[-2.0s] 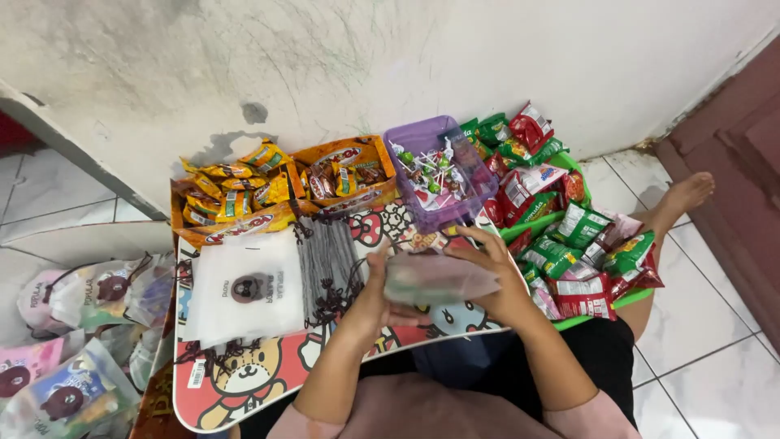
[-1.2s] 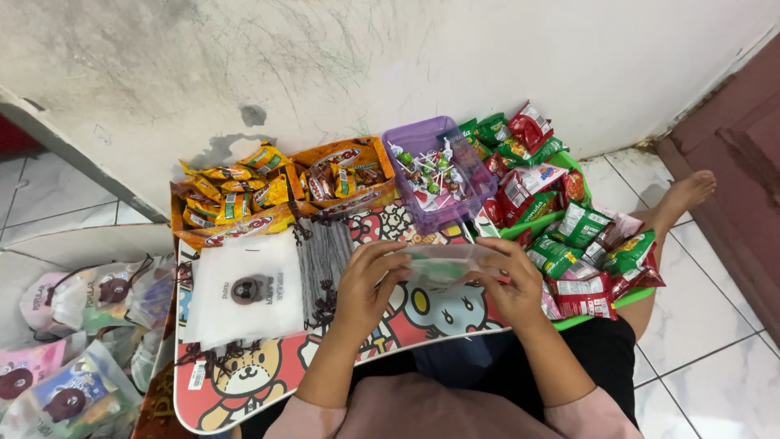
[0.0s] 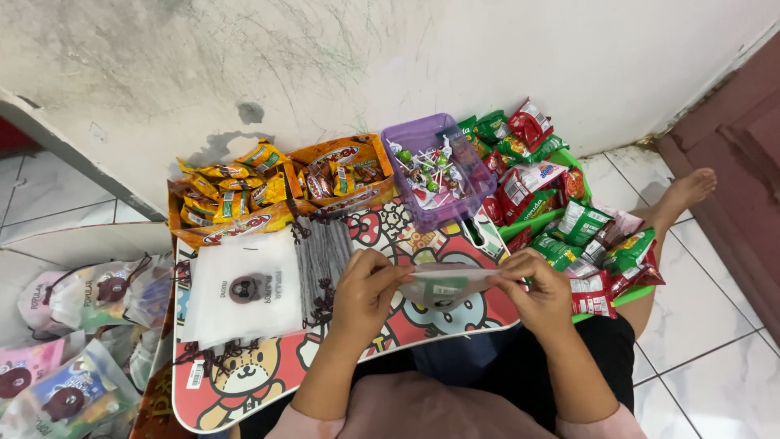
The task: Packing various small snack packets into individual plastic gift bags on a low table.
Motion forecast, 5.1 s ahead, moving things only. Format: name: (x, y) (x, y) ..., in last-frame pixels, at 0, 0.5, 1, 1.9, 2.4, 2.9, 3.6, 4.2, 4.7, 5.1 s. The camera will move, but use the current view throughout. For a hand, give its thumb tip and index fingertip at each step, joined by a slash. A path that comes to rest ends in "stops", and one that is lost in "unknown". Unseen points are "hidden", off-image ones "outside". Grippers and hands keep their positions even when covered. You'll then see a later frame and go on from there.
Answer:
frosted bear gift bag filled with snacks: (446, 287) (456, 265) (448, 273) (444, 268) (438, 268) (446, 274) (453, 274) (300, 316) (23, 404) (89, 392)
left hand: (405, 272)/(411, 271) (396, 242)/(395, 228) (409, 257)/(412, 268) (410, 262)/(406, 266) (411, 262)/(406, 265) (411, 263)/(406, 266) (420, 279)/(394, 238) (318, 340)/(287, 306) (77, 406)/(9, 436) (110, 397)/(50, 437)
right hand: (492, 276)/(500, 277) (430, 322)/(416, 315) (419, 285)/(423, 268) (423, 281)/(437, 250) (432, 255)/(440, 241) (477, 239)/(476, 253) (481, 253)/(481, 257) (451, 258)/(449, 240) (438, 270)/(434, 264) (437, 271)/(434, 265)

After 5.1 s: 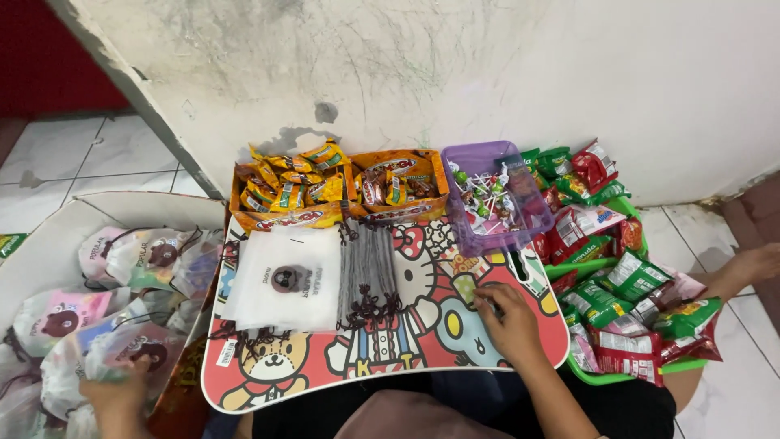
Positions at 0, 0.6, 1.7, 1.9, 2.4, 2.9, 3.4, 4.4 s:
frosted bear gift bag filled with snacks: (132, 352) (173, 366) stops
red snack packet: hidden hidden (554, 254) (466, 292) (452, 277) (448, 274) stops
green Garuda Rosta snack packet: hidden hidden hidden hidden hidden (564, 287) (487, 298) (490, 283)
left hand: (146, 360)/(88, 387) (280, 284)/(249, 260) (471, 309)/(466, 280) (461, 297)/(455, 266) (455, 303)/(464, 281) (465, 297)/(459, 277) (462, 297)/(456, 280) (472, 304)/(464, 264)
right hand: (478, 301)/(475, 294) (478, 302)/(474, 295) (562, 274)/(561, 283) (486, 299)/(484, 287) (582, 259)/(588, 238) (588, 265)/(596, 259) (490, 296)/(492, 278) (463, 315)/(479, 268)

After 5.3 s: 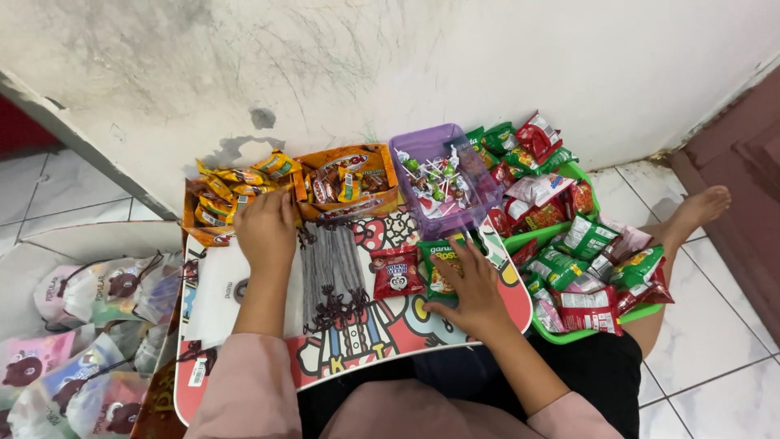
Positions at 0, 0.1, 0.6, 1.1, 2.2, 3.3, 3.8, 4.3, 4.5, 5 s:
frosted drawstring bear gift bag: (232, 290) (232, 290) (232, 290) (232, 290) (254, 295) (367, 287) (363, 301) (374, 283) (377, 283) (380, 284)
green Garuda Rosta snack packet: (442, 268) (445, 269) (448, 261) (448, 261) (448, 261) (448, 261) (448, 261) (448, 261) (448, 265) (487, 273)
small yellow snack packet: hidden (272, 193) (439, 300) (410, 257) (421, 253) stops
left hand: (287, 196)/(285, 194) (285, 196)/(285, 193) (408, 310)/(413, 287) (410, 304)/(406, 271) (334, 307)/(298, 271) (366, 278)/(352, 263) (401, 296)/(404, 295) (373, 284)/(376, 283) (383, 283)/(383, 285) (397, 282)/(394, 283)
right hand: (421, 308)/(432, 258) (421, 308)/(434, 255) (448, 314)/(445, 296) (408, 292)/(420, 255) (443, 272)/(447, 249) (415, 286)/(415, 283) (402, 303)/(407, 303) (452, 256)/(445, 260) (460, 270)/(450, 251) (487, 280)/(507, 244)

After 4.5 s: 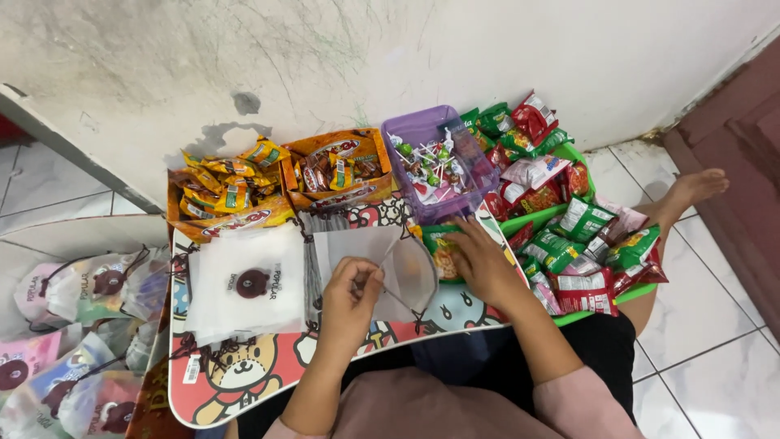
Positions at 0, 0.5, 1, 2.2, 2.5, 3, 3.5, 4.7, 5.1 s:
frosted drawstring bear gift bag: (373, 273) (375, 274) (369, 266) (431, 291) (431, 291) (397, 258) (397, 209) (401, 214) (405, 218)
red snack packet: hidden hidden hidden hidden hidden hidden (400, 274) (415, 311) (524, 236)
green Garuda Rosta snack packet: (444, 251) (484, 258) (427, 261) (404, 275) (402, 274) (366, 254) (360, 214) (366, 219) (367, 222)
left hand: (378, 271)/(378, 274) (393, 270)/(390, 271) (425, 285)/(423, 289) (402, 284)/(389, 260) (394, 277)/(383, 257) (381, 268)/(342, 246) (389, 236)/(373, 210) (387, 246)/(382, 227) (392, 248)/(383, 229)
right hand: (456, 255)/(446, 237) (483, 265)/(503, 227) (444, 281)/(440, 259) (452, 273)/(442, 258) (447, 283)/(434, 261) (464, 266)/(455, 249) (409, 288)/(403, 266) (421, 308)/(434, 297) (521, 247)/(563, 202)

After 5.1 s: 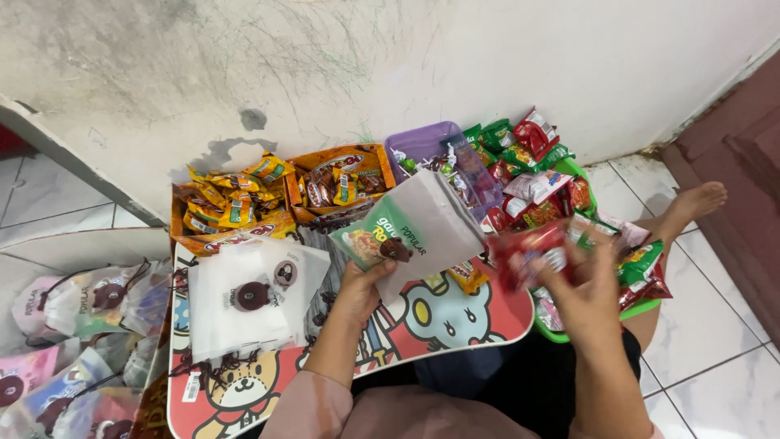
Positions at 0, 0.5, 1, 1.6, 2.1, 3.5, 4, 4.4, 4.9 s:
frosted drawstring bear gift bag: (411, 234) (427, 255) (426, 252) (434, 261) (427, 264) (425, 265) (427, 274) (420, 255) (447, 247)
red snack packet: (531, 254) (488, 239) (458, 249) (444, 268) (420, 282) hidden hidden hidden hidden
green Garuda Rosta snack packet: (373, 238) (398, 249) (394, 246) (408, 247) (408, 250) (401, 251) (410, 259) (393, 247) (410, 262)
small yellow snack packet: (468, 276) hidden hidden hidden hidden (442, 268) (414, 262) hidden hidden
left hand: (398, 264)/(388, 244) (415, 281)/(407, 257) (419, 278)/(401, 245) (425, 285)/(414, 247) (424, 287)/(415, 254) (411, 287)/(411, 268) (418, 301)/(419, 268) (412, 282)/(408, 254) (428, 278)/(423, 258)
right hand: (528, 265)/(570, 220) (479, 248)/(491, 223) (461, 256)/(487, 221) (450, 267)/(458, 265) (425, 276)/(441, 266) (480, 284)/(471, 278) (459, 282)/(450, 271) (469, 275)/(475, 270) (432, 280)/(449, 252)

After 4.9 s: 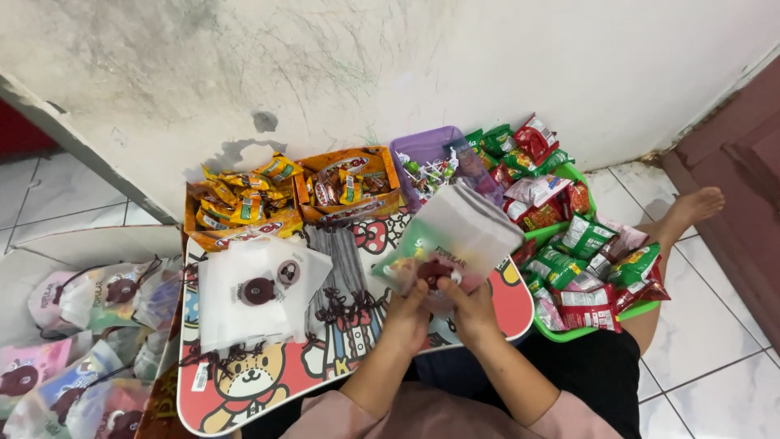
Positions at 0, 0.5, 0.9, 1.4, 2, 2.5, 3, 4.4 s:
frosted drawstring bear gift bag: (447, 245) (443, 262) (426, 265) (430, 261) (431, 261) (421, 257) (433, 264) (425, 268)
green Garuda Rosta snack packet: (412, 259) (420, 279) (421, 263) (426, 258) (427, 257) (424, 260) (421, 264) hidden
wrapped lollipop: hidden hidden hidden (425, 184) (452, 172) hidden hidden hidden
left hand: (429, 274)/(424, 256) (418, 312)/(405, 264) (429, 298)/(412, 265) (428, 296)/(415, 270) (429, 295)/(416, 270) (427, 296)/(414, 268) (433, 292)/(406, 237) (318, 260)/(343, 285)
right hand: (433, 276)/(449, 250) (444, 302)/(451, 276) (457, 282)/(463, 232) (428, 186)/(422, 188) (458, 189)/(452, 161) (454, 239)/(441, 217) (492, 254)/(468, 246) (548, 233)/(524, 222)

